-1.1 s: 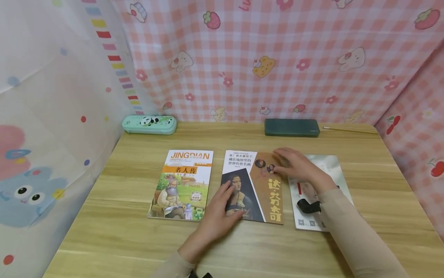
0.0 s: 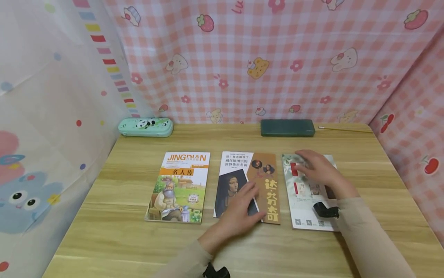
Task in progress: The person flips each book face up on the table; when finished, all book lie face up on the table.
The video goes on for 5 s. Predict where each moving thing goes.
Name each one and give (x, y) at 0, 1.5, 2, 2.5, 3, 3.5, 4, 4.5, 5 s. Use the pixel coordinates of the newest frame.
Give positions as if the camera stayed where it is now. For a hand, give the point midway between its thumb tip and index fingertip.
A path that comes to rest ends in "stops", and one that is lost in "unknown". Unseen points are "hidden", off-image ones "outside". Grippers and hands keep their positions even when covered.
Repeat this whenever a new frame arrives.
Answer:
white magazine with a dark picture on its cover: (314, 192) (316, 191) (318, 192) (320, 193) (321, 194) (323, 193) (323, 192) (325, 180) (325, 167)
left hand: (260, 196) (294, 213) (293, 213) (292, 213) (291, 213) (291, 213) (292, 210) (285, 191) (283, 187)
right hand: (290, 158) (315, 159) (321, 158) (326, 156) (333, 160) (335, 163) (339, 160) (348, 153) (352, 145)

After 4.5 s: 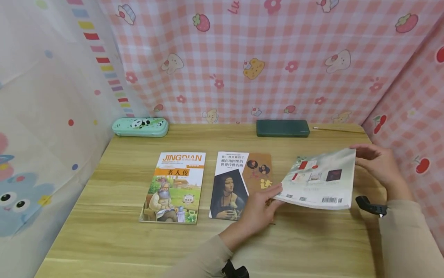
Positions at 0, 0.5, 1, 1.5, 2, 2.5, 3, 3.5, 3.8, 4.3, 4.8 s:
white magazine with a dark picture on its cover: (320, 180) (319, 167) (313, 165) (312, 170) (303, 176) (305, 186) (305, 186) (306, 186) (306, 186) (306, 189) (312, 192)
left hand: (280, 191) (278, 187) (276, 186) (274, 187) (272, 189) (269, 200) (266, 175) (270, 168) (269, 170) (268, 182) (283, 199)
right hand: (341, 153) (345, 145) (346, 140) (339, 142) (326, 147) (322, 158) (331, 176) (338, 188) (335, 191) (338, 179) (327, 166)

